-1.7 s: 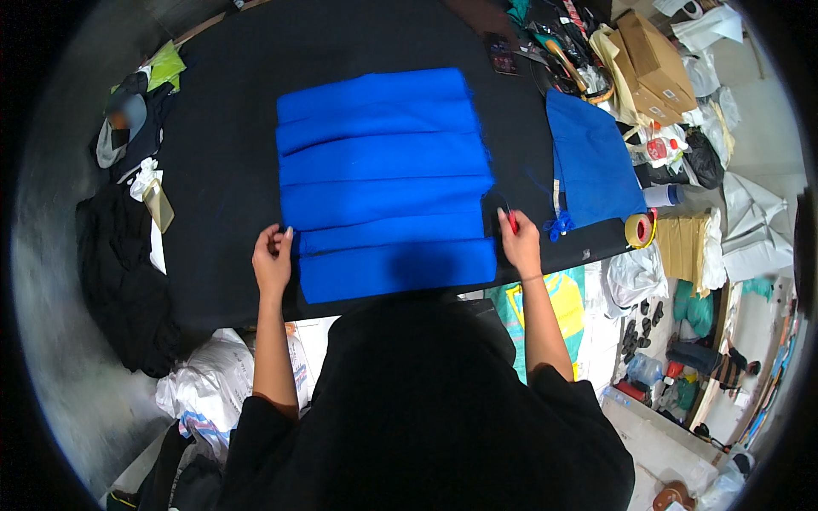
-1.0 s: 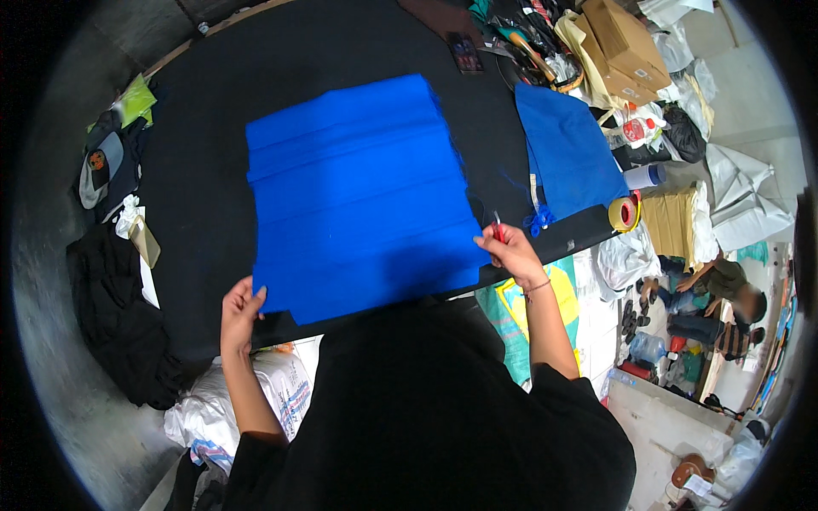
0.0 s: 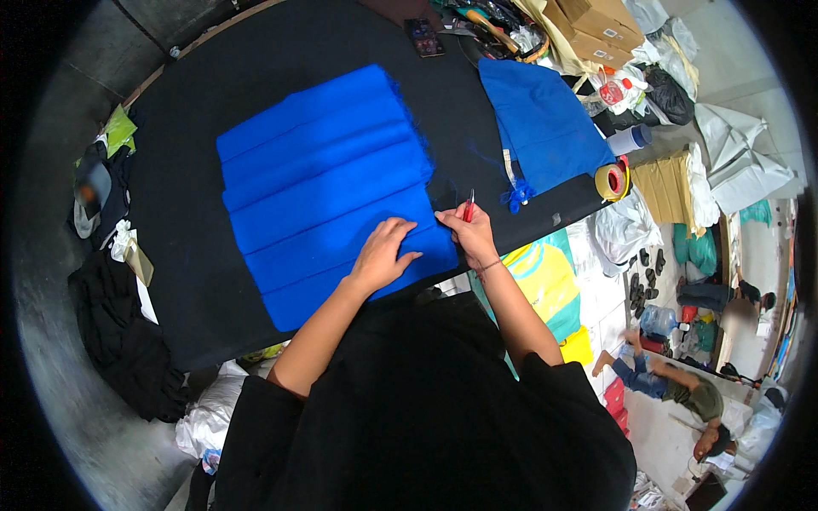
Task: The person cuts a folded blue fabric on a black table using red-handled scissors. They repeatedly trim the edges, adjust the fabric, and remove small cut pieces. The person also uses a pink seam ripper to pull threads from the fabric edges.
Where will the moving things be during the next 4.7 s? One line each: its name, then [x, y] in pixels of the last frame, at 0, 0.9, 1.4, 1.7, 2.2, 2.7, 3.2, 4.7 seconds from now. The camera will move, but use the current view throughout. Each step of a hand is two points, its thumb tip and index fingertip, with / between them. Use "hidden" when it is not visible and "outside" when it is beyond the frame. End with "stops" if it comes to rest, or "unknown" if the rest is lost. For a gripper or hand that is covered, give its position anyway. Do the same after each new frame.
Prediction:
red-handled thread snips: [469, 208] [437, 189] [442, 176] [439, 189] [432, 156] [437, 148] [470, 179] [476, 184]
left hand: [416, 254]/[413, 224] [445, 246]/[449, 225] [416, 205]/[419, 188] [417, 175]/[409, 171] [420, 178]/[415, 177] [426, 190]/[422, 182] [300, 240]/[279, 225] unknown
right hand: [439, 215]/[457, 217] [439, 197]/[440, 187] [422, 179]/[434, 188] [422, 195]/[430, 197] [437, 165]/[435, 154] [439, 157]/[442, 148] [457, 186]/[466, 176] [504, 178]/[505, 184]

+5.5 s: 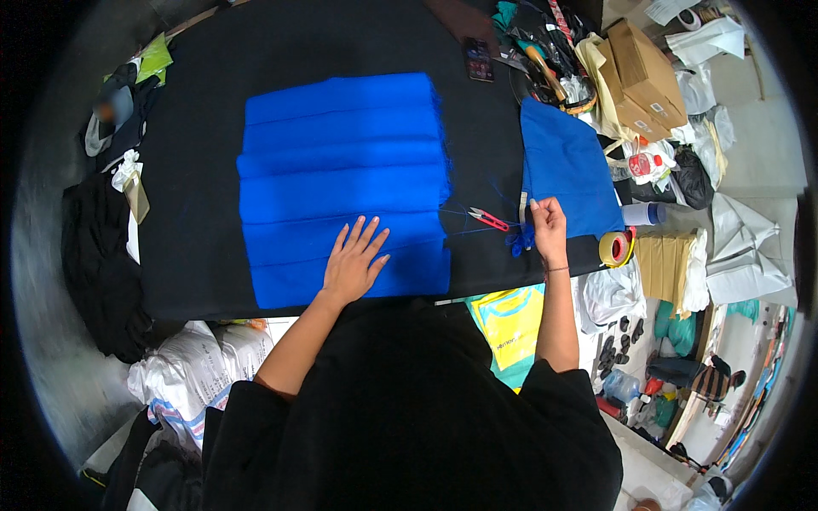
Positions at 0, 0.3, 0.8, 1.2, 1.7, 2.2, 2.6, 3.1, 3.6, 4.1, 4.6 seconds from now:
left hand: [387, 257]/[388, 229] [387, 260]/[383, 228] [380, 266]/[367, 229] [293, 222]/[258, 209] [413, 262]/[412, 240] [424, 250]/[420, 243] [421, 249]/[418, 242] [418, 250]/[415, 243] [337, 228]/[313, 214] unknown
right hand: [526, 205]/[529, 212] [493, 228]/[496, 232] [552, 205]/[550, 211] [474, 244]/[478, 232] [438, 243]/[443, 248] [439, 238]/[437, 246] [444, 234]/[441, 242] [449, 230]/[446, 235] [475, 206]/[466, 212] [530, 209]/[529, 210] [496, 209]/[494, 219]

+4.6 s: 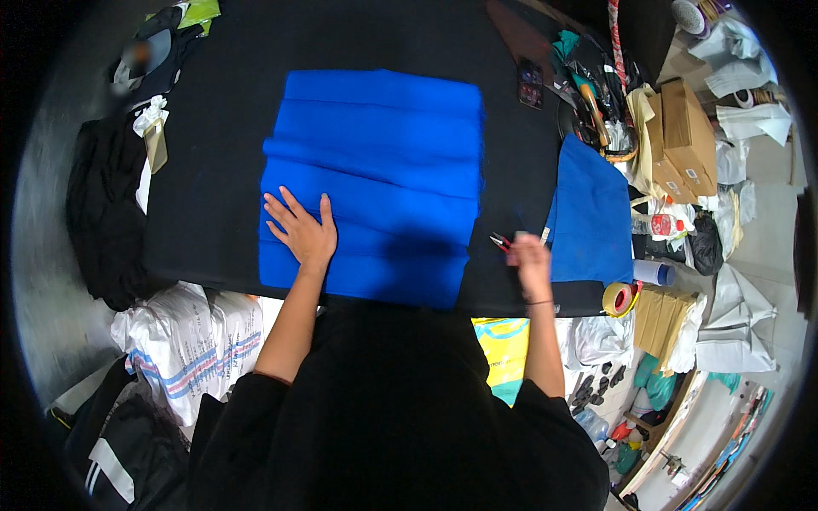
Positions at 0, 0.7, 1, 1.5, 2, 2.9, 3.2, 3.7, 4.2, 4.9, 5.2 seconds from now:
tangled bunch of blue threads: [536, 274] [538, 274] [541, 275] [538, 273] [535, 272] [533, 276] [533, 275] [501, 249] [486, 226] [483, 229] [537, 272]
right hand: [517, 238]/[512, 246] [561, 244]/[561, 252] [476, 248]/[475, 251] [512, 260]/[518, 254] [532, 266]/[539, 254] [530, 259]/[537, 257] [541, 241]/[541, 250] [526, 228]/[519, 237] [488, 237]/[486, 238] [491, 225]/[488, 234] [550, 222]/[550, 231]

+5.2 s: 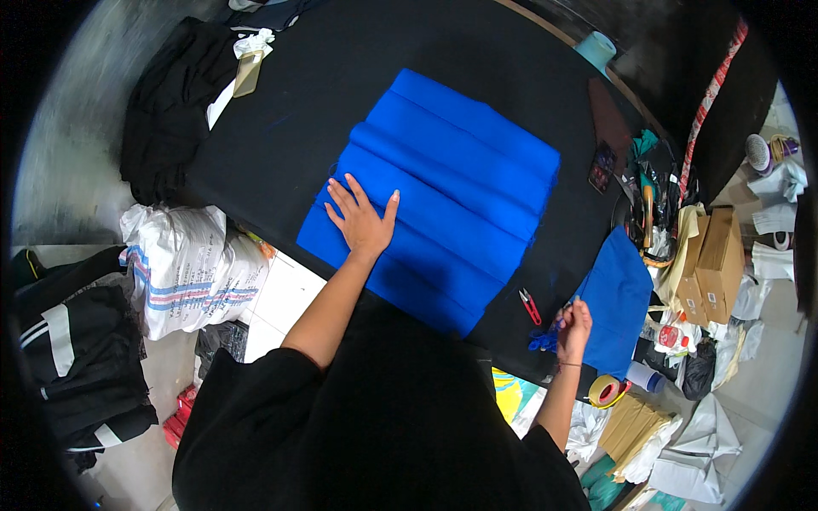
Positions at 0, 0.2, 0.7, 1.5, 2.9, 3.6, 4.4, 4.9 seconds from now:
right hand: [576, 299]/[572, 307] [587, 309]/[581, 317] [522, 282]/[517, 288] [479, 276]/[498, 277] [494, 268]/[502, 272] [498, 293]/[513, 291] [535, 317]/[542, 317] [530, 298]/[524, 302]

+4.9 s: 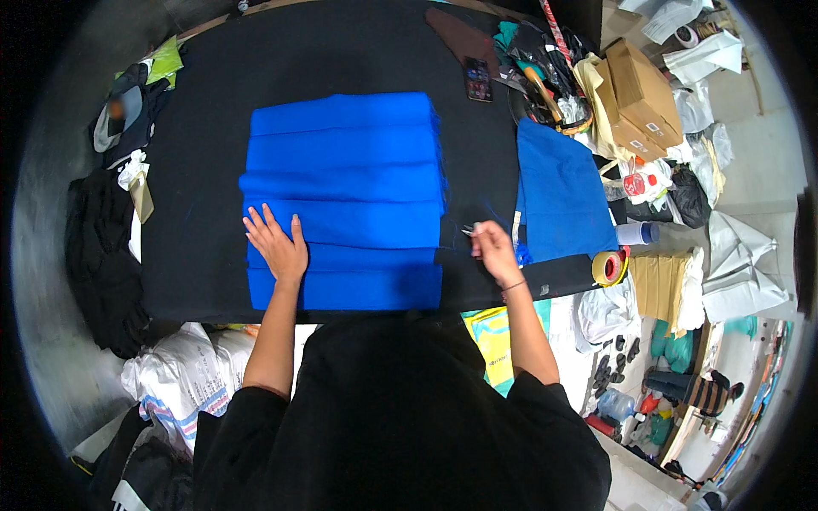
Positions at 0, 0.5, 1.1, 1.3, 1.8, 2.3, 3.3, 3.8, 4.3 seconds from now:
right hand: [477, 230]/[474, 237] [521, 259]/[524, 258] [511, 267]/[527, 255] [499, 266]/[509, 255] [429, 268]/[436, 275] [435, 261]/[432, 269] [436, 259]/[436, 268] [434, 263]/[432, 262] [436, 257]/[434, 263]

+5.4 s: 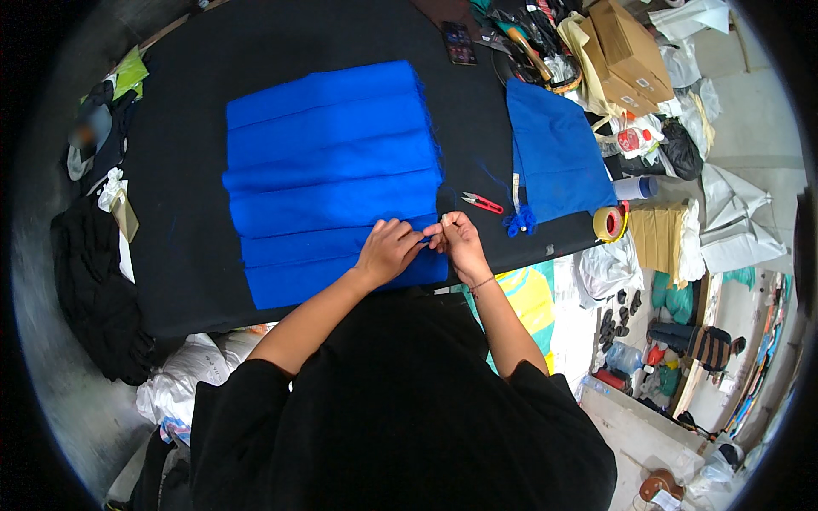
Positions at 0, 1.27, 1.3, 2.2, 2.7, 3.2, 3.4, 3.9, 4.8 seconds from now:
left hand: [420, 247]/[419, 240] [341, 263]/[334, 245] [337, 263]/[328, 245] [326, 264]/[307, 238] [321, 262]/[300, 240] [318, 256]/[287, 233] [323, 258]/[295, 233] stops
right hand: [443, 217]/[441, 222] [469, 245]/[476, 232] [464, 242]/[470, 233] [454, 224]/[452, 231] [478, 248]/[486, 240] [516, 218]/[519, 223] [471, 242]/[479, 238] [518, 214]/[523, 225] [515, 208]/[516, 221]

